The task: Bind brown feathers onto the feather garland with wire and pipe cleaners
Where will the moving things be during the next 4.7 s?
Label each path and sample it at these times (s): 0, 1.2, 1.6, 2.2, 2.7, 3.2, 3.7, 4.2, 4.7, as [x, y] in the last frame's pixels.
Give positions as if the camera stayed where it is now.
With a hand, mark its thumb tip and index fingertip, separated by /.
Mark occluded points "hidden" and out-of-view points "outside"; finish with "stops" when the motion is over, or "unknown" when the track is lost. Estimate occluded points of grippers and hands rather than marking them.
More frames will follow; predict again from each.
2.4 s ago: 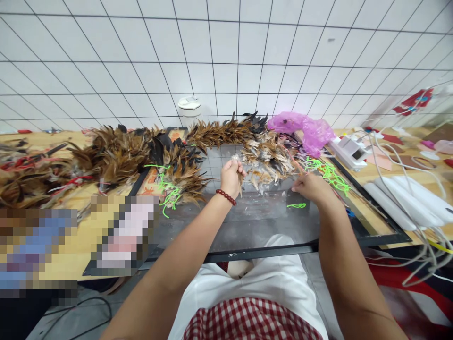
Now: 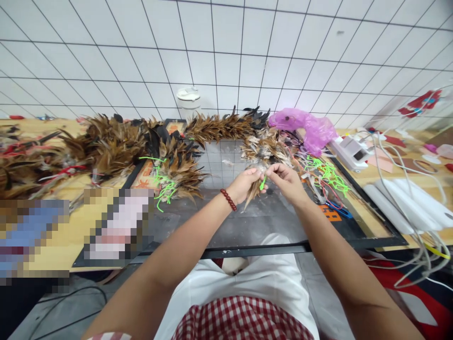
small bunch of brown feathers: [255, 184] [250, 184] [249, 182] [251, 180] [255, 176] stops
neon green pipe cleaner: [263, 182] [271, 172] [264, 173] [264, 168] [262, 175] stops
right hand: [267, 172]/[268, 174] [288, 158]/[292, 166] [273, 168]/[275, 166] [269, 170]/[267, 172] [265, 171]/[266, 176] [267, 170]/[267, 169] [263, 173]/[264, 173] [265, 173]/[263, 176] [265, 173]/[265, 178]

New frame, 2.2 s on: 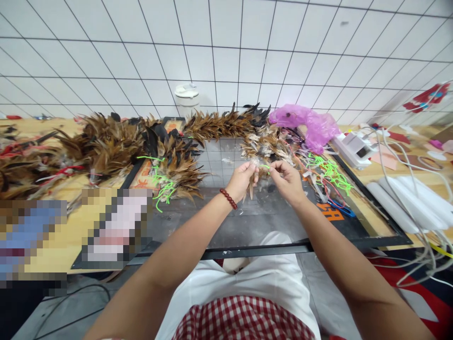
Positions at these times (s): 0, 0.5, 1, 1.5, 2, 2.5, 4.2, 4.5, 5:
small bunch of brown feathers: [252, 179] [256, 175] [255, 175] [256, 175] [254, 175] [257, 172] stops
neon green pipe cleaner: [265, 167] [263, 174] [263, 172] [261, 174] [261, 174] [263, 173] [266, 173] [266, 176] [264, 179]
left hand: [258, 163]/[257, 171] [263, 168]/[261, 175] [261, 164]/[260, 171] [261, 167]/[263, 172] [259, 164]/[259, 172] [266, 172]/[260, 172] stops

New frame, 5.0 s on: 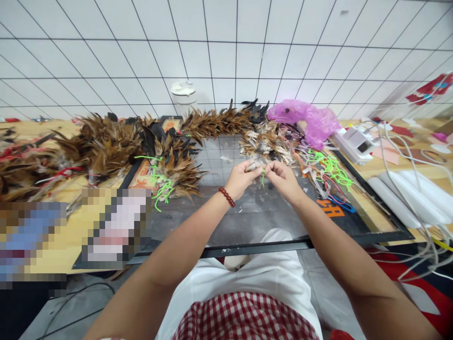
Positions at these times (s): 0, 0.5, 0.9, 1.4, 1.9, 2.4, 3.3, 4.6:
small bunch of brown feathers: [253, 168] [251, 169] [251, 171] [250, 173] [251, 172] [249, 168] [259, 172] [253, 185]
neon green pipe cleaner: [263, 177] [264, 173] [263, 173] [258, 174] [261, 173] [258, 171] hidden [260, 193]
right hand: [264, 172]/[268, 175] [264, 173]/[268, 176] [265, 172]/[268, 176] [259, 173]/[262, 174] [265, 170]/[272, 169] [270, 169]/[271, 160] [257, 180]/[256, 166] [269, 176]/[263, 172]

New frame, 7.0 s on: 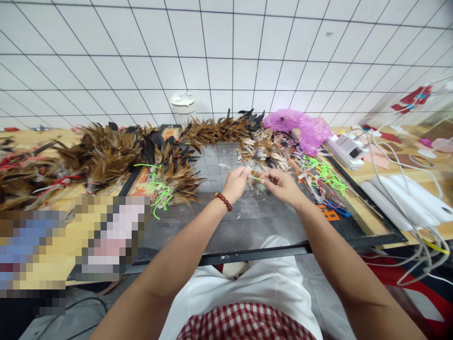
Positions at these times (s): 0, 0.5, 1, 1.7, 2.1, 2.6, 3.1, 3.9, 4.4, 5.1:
small bunch of brown feathers: [251, 178] [253, 176] [250, 180] [254, 178] [254, 177] [252, 189] [250, 191] [253, 180] [250, 175] [254, 178]
neon green pipe cleaner: [256, 178] [261, 183] [259, 177] [259, 179] [267, 182] [262, 174] [264, 178] [255, 181] [252, 173] [247, 161]
left hand: [250, 169]/[248, 179] [266, 175]/[260, 186] [255, 173]/[252, 182] [257, 177]/[256, 186] [270, 185]/[265, 195] [263, 173]/[259, 182] [267, 180]/[262, 187] [254, 179]/[254, 186] [257, 182]/[257, 189] [259, 169]/[255, 179]
right hand: [260, 179]/[261, 181] [262, 178]/[261, 178] [267, 178]/[264, 180] [263, 187]/[260, 190] [268, 174]/[267, 178] [268, 173]/[266, 176] [262, 177]/[259, 178] [259, 185]/[257, 188] [261, 183]/[259, 186] [256, 179]/[257, 179]

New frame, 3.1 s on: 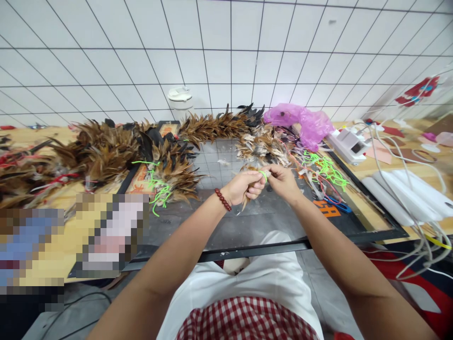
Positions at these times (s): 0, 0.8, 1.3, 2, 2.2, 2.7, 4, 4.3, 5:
small bunch of brown feathers: [250, 188] [252, 176] [250, 171] [254, 174] [255, 175] [258, 174] [253, 181] [256, 181] [256, 179]
neon green pipe cleaner: [264, 175] [255, 177] [251, 169] [246, 157] [246, 162] [256, 167] [255, 175] stops
left hand: [266, 176]/[262, 184] [254, 176]/[253, 183] [257, 178]/[256, 185] [259, 165]/[254, 175] [260, 169]/[259, 171] [259, 169]/[259, 182] [258, 169]/[255, 178] [262, 178]/[258, 181] [259, 173]/[259, 178]
right hand: [262, 174]/[259, 175] [258, 181]/[257, 185] [260, 180]/[259, 182] [256, 175]/[257, 175] [261, 171]/[261, 175] [263, 169]/[264, 171] [261, 175]/[258, 178] [262, 173]/[262, 177] [261, 171]/[261, 172]

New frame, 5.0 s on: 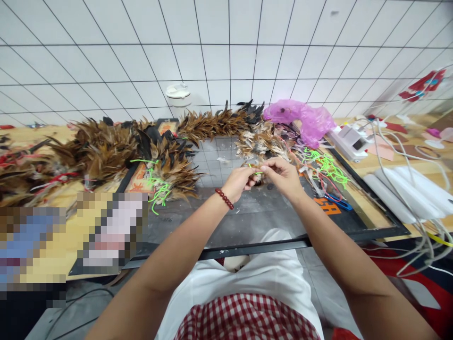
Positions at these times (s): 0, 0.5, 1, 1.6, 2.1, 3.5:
small bunch of brown feathers: [256, 177] [252, 175] [251, 176] [250, 173] [252, 174] [239, 171]
left hand: [258, 171]/[258, 176] [259, 167]/[259, 169] [261, 174]/[260, 170] [255, 171]/[262, 170] [254, 170]/[257, 171] [240, 153]/[235, 161]

